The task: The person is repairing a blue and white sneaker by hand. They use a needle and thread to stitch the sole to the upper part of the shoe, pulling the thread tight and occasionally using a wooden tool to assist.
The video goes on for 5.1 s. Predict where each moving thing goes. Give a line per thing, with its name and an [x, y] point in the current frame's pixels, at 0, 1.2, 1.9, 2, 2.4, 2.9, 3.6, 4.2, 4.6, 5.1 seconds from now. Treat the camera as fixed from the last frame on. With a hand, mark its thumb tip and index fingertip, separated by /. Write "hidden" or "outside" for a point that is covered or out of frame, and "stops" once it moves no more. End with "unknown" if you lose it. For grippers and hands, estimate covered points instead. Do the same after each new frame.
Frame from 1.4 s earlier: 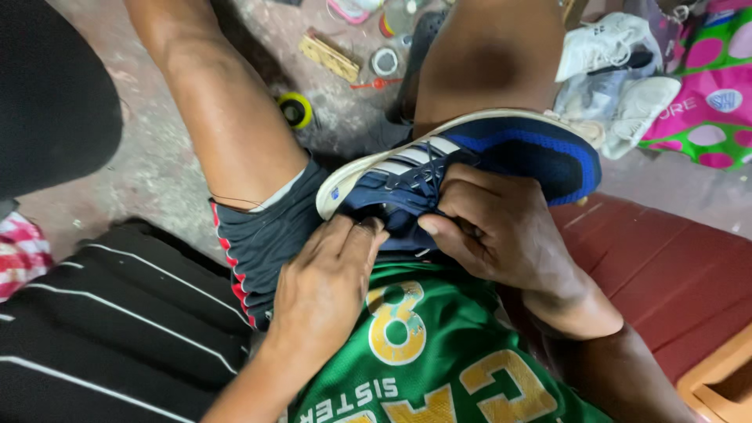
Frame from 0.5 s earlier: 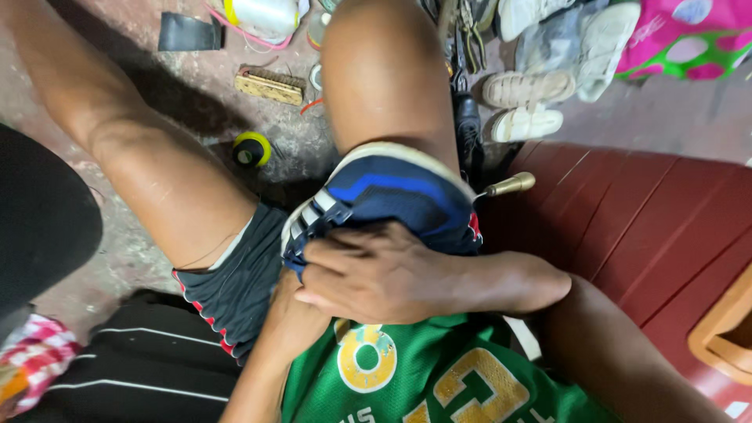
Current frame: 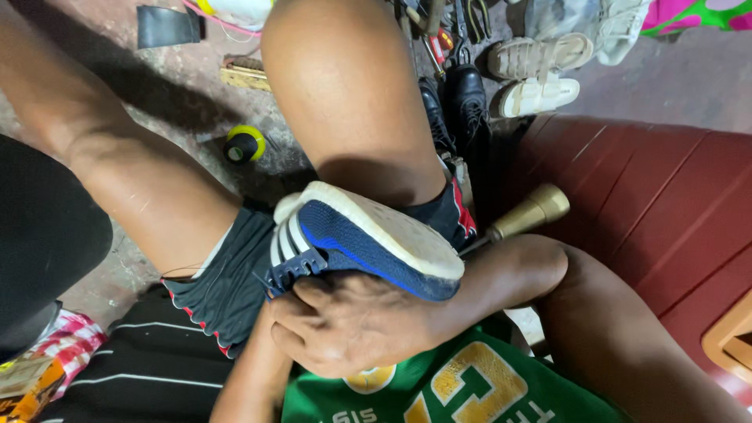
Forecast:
blue and white sneaker: [358, 244] [340, 228] [323, 229] [324, 227] [325, 224] [321, 225] [330, 240] [323, 271] [414, 247] [414, 247]
wooden-handled stitching awl: [526, 215] [458, 200] hidden hidden hidden hidden hidden [442, 197] [453, 202] [471, 209]
thin dark thread: hidden hidden hidden hidden hidden hidden hidden [413, 225] [416, 224] [424, 237]
left hand: [345, 267]/[341, 243] [340, 245]/[332, 212] [337, 232]/[325, 197] [334, 232]/[322, 196] [333, 230]/[318, 192] [336, 230]/[317, 188] [329, 248]/[322, 218] [287, 328]/[297, 305] [312, 317]/[283, 312] [404, 245]/[403, 235]
right hand: [305, 345]/[291, 320] [480, 210]/[456, 197] [458, 215]/[455, 214] [473, 215]/[461, 206] [472, 210]/[462, 196] [453, 209]/[452, 202] [438, 216]/[439, 194] [424, 224]/[480, 183] [455, 240]/[499, 202] [453, 285]/[435, 213]

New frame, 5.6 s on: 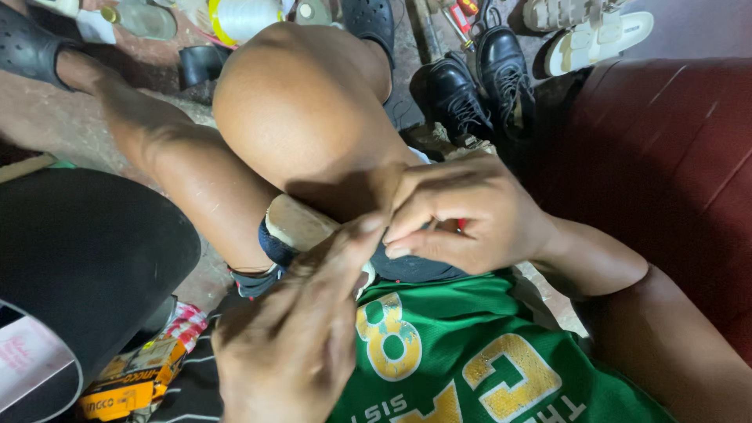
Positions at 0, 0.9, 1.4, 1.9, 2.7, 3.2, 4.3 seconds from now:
blue and white sneaker: [296, 235] [296, 235] [296, 235] [296, 235] [346, 213] [306, 264] [343, 230]
wooden-handled stitching awl: [430, 223] [392, 212] [401, 219] [409, 225] [398, 193] [392, 175] [397, 190]
thin dark thread: [383, 239] [384, 285] [380, 279] [354, 239] hidden hidden hidden
left hand: [341, 274]/[358, 227] [387, 277]/[322, 236] [386, 270]/[270, 221] [249, 321]/[216, 283] [254, 309]/[281, 315] [311, 338]/[312, 331] [332, 275]/[343, 281]
right hand: [392, 249]/[396, 238] [356, 263]/[365, 248] [428, 205]/[420, 185] [384, 306]/[344, 198] [409, 182]/[419, 108] [360, 221]/[350, 168] [375, 250]/[340, 129]

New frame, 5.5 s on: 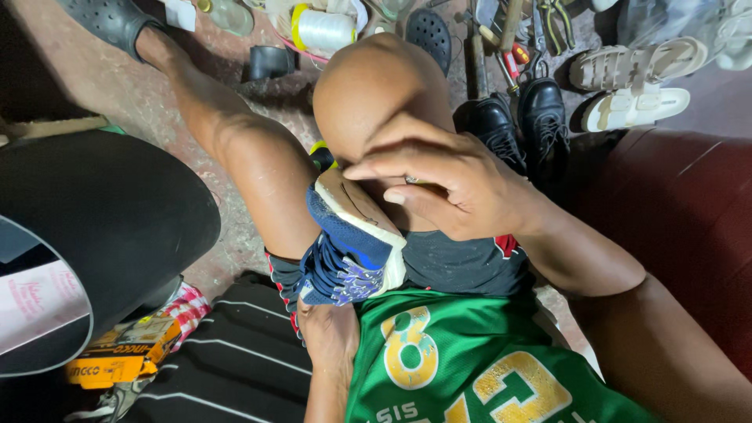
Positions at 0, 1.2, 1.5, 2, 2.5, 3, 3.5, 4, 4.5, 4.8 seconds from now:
wooden-handled stitching awl: [418, 181] [414, 184] [428, 184] [439, 171] [434, 188] [427, 207] [420, 228] [386, 254] [415, 184] [401, 186]
thin dark thread: [358, 206] [377, 207] [380, 215] [356, 212] [375, 220] [372, 222] hidden hidden hidden hidden
left hand: [337, 287]/[326, 267] [331, 291]/[325, 268] [334, 290]/[328, 269] [337, 288]/[337, 274] [342, 290]/[339, 274] [345, 292]/[344, 279] [345, 283]/[348, 276] [362, 293]/[360, 274] [277, 301]/[278, 297] [400, 260]/[284, 187]
right hand: [387, 194]/[358, 176] [388, 199]/[382, 193] [404, 203]/[407, 197] [408, 186]/[381, 161] [377, 214]/[351, 196] [379, 212]/[379, 203] [396, 253]/[402, 252] [386, 245]/[391, 237] [405, 199]/[407, 212] [388, 204]/[386, 214]

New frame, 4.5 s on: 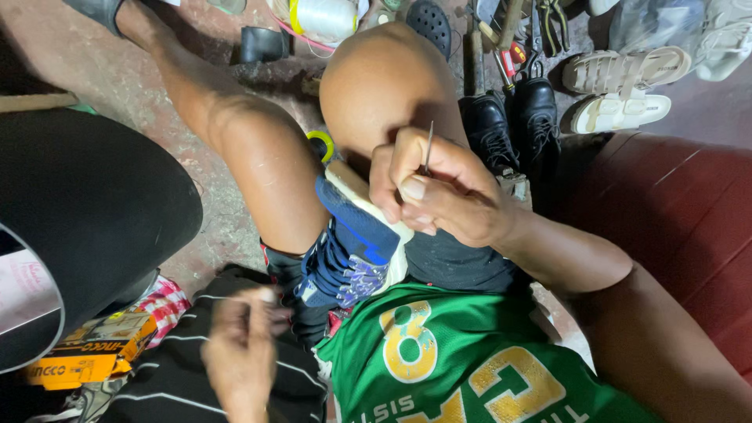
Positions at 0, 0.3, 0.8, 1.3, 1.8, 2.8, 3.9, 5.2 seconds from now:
blue and white sneaker: [355, 241] [351, 225] [318, 242] [311, 259] [304, 263] [351, 231] [383, 216] [374, 200]
wooden-handled stitching awl: [424, 168] [410, 169] [423, 162] [364, 225] [310, 282] hidden hidden [416, 216]
left hand: [263, 294]/[263, 291] [401, 249]/[283, 169] [336, 287]/[265, 172] [322, 320]/[265, 190] [340, 318]/[265, 206] [359, 266]/[339, 169] [414, 244]/[387, 166] [403, 225]/[376, 221]
right hand: [415, 183]/[414, 197] [397, 188]/[392, 199] [412, 171]/[397, 182] [377, 244]/[351, 232] [349, 273]/[311, 274] [427, 250]/[381, 235] [464, 251]/[421, 221] [462, 237]/[429, 208]

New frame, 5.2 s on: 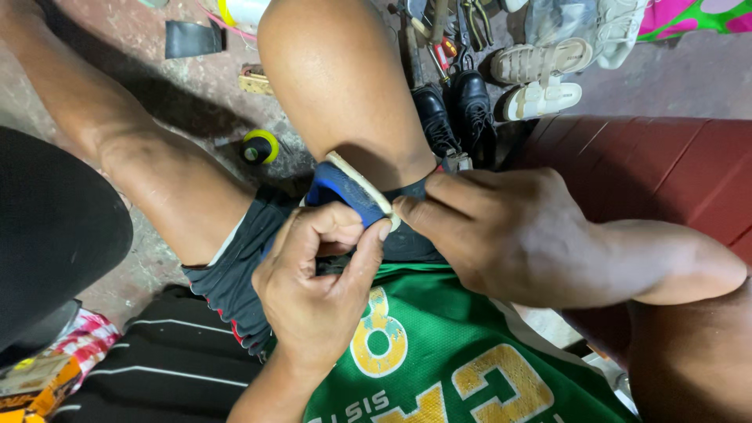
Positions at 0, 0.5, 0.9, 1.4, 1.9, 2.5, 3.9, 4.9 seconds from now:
blue and white sneaker: [348, 197] [344, 196] [330, 193] [333, 228] [343, 220] [350, 185] [349, 183] [371, 174]
wooden-handled stitching awl: [394, 211] [395, 203] [401, 199] [409, 193] [432, 167] [487, 143] [484, 148] [513, 126]
left hand: [379, 223]/[352, 219] [390, 216]/[363, 214] [382, 209]/[354, 210] [236, 280]/[229, 277] [284, 259]/[269, 239] [250, 255]/[226, 212] [309, 279]/[298, 253] [292, 286]/[287, 283]
right hand: [440, 231]/[407, 203] [434, 214]/[424, 203] [406, 209]/[415, 200] [440, 207]/[414, 188] [449, 163]/[439, 147] [329, 237]/[337, 204] [329, 240]/[334, 210] [357, 240]/[350, 214]

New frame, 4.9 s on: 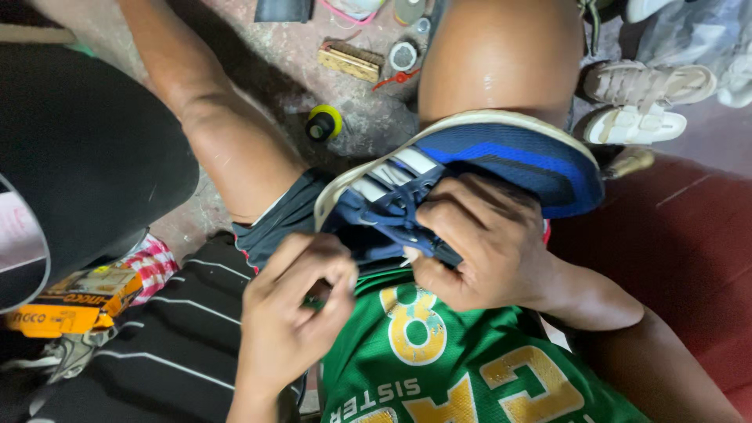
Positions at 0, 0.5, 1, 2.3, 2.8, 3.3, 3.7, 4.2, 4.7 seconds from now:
blue and white sneaker: [452, 182] [425, 189] [426, 181] [410, 190] [435, 185] [413, 192] [412, 193] [418, 216] [408, 205]
wooden-handled stitching awl: [626, 165] [587, 177] [583, 170] [546, 173] [576, 173] [552, 172] [566, 177] [604, 238] hidden
left hand: [348, 274]/[345, 270] [339, 263]/[333, 254] [352, 257]/[350, 247] [320, 277]/[313, 260] [314, 288]/[318, 288] [357, 279]/[347, 279] [369, 269]/[361, 253] [402, 229]/[396, 209] [413, 215]/[412, 195]
right hand: [422, 245]/[423, 218] [375, 269]/[395, 256] [372, 274]/[388, 249] [374, 285]/[382, 263] [368, 281]/[386, 265] [364, 288]/[372, 266] [379, 303]/[385, 287] [359, 308]/[369, 288] [488, 199]/[505, 143]

